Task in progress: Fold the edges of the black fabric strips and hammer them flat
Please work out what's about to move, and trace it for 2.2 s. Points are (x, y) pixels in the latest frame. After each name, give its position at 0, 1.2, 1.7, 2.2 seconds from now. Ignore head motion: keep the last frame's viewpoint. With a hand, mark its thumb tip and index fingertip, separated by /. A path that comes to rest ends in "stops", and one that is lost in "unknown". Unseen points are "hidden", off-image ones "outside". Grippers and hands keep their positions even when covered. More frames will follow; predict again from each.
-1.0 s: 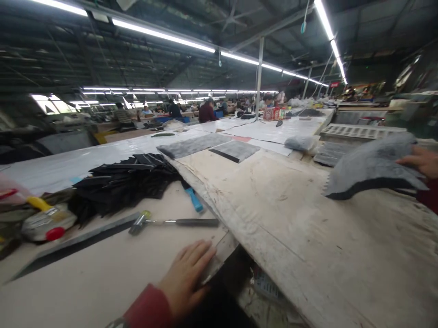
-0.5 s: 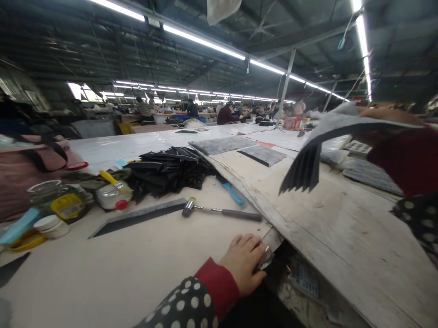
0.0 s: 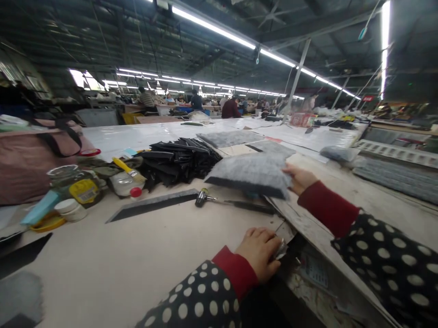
stack of grey-and-black fabric strips: (249, 174) (252, 190) (248, 192) (236, 194)
single grey-and-black fabric strip: hidden (218, 163) (35, 67) (138, 265)
left hand: (283, 266)/(285, 243) (207, 158)/(206, 159) (34, 75)/(31, 72) (212, 279)/(214, 269)
right hand: (281, 178)/(275, 175) (282, 214)/(281, 195) (285, 206)/(282, 198) (260, 229)/(251, 213)

